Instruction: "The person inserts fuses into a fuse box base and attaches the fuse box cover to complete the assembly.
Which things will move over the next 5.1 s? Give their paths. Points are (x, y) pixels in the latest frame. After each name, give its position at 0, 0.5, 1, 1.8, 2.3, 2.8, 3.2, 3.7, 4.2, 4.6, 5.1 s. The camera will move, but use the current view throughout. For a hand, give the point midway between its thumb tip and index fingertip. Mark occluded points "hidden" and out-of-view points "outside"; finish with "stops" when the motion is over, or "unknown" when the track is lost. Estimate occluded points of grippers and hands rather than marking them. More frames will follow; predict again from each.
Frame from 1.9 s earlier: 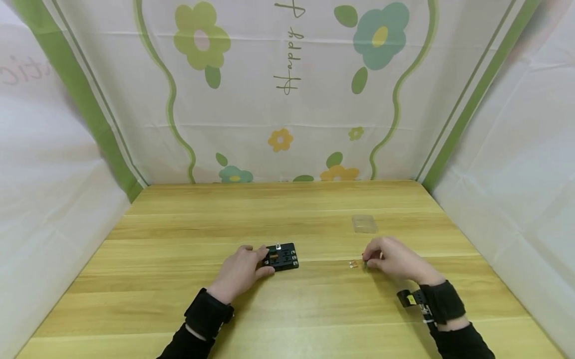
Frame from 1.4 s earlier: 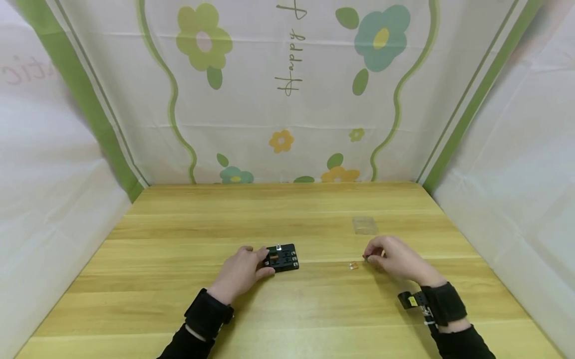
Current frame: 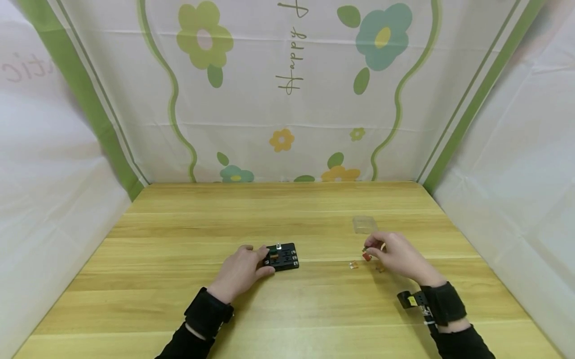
green blade fuse: (365, 250) (358, 249) (350, 247) (345, 245) (339, 243) (332, 244) (325, 243) (317, 241) (310, 241) (307, 241) (300, 242)
right hand: (368, 253) (361, 252) (352, 253) (347, 248) (339, 246) (333, 247) (325, 246) (317, 244) (310, 246) (306, 246) (299, 246)

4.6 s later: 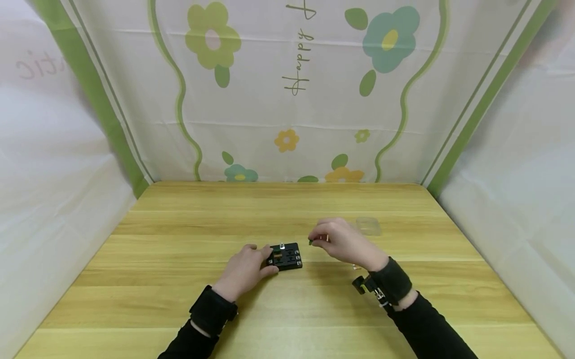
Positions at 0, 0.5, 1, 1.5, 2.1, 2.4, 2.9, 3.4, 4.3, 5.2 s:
green blade fuse: (311, 241) (304, 243) (298, 245) (293, 245) (284, 249) (281, 251) (278, 254) (276, 258) hidden hidden
right hand: (310, 246) (304, 246) (297, 248) (292, 247) (286, 250) (282, 252) (279, 255) (276, 259) (276, 263) (277, 265)

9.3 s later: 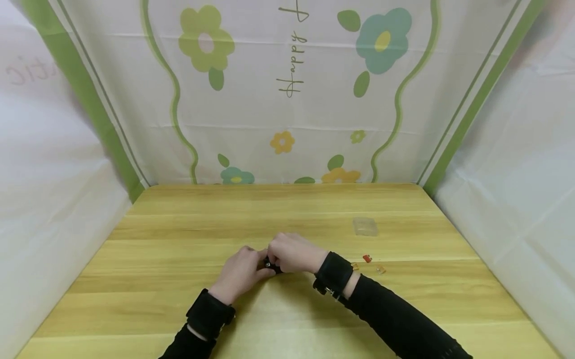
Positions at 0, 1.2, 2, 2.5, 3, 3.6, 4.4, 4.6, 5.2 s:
right hand: (280, 261) (279, 261) (279, 262) (278, 265) (278, 266) (275, 262) (301, 259) (306, 257) (321, 254)

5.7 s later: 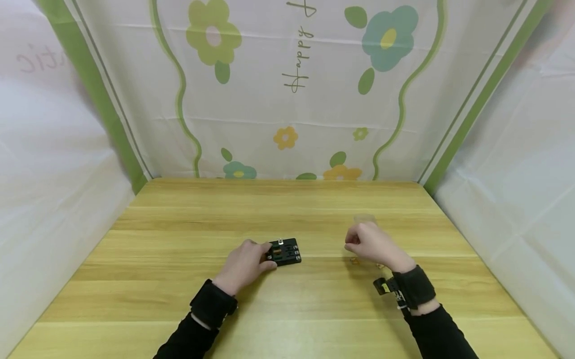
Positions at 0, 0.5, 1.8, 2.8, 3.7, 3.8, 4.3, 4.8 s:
orange blade fuse: (355, 262) (355, 262) (353, 261) (355, 261) (355, 259) (355, 259) (353, 256) (350, 246)
right hand: (347, 249) (354, 250) (354, 263) (354, 261) (356, 261) (356, 263) (355, 260) (352, 249)

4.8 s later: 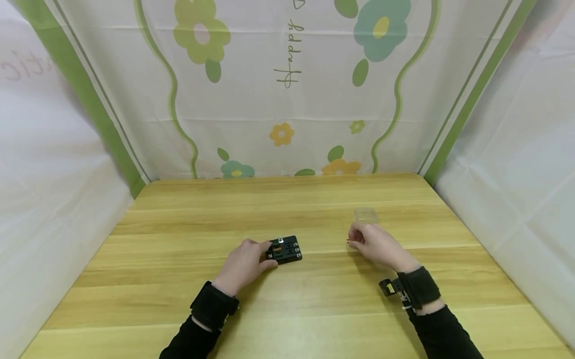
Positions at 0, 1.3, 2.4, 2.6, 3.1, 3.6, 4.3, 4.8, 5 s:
orange blade fuse: (349, 242) (345, 238) (334, 236) (331, 237) (325, 239) (314, 236) (300, 232) (293, 236) (291, 236)
right hand: (351, 245) (346, 241) (336, 240) (333, 240) (326, 240) (314, 236) (300, 234) (291, 238) (290, 237)

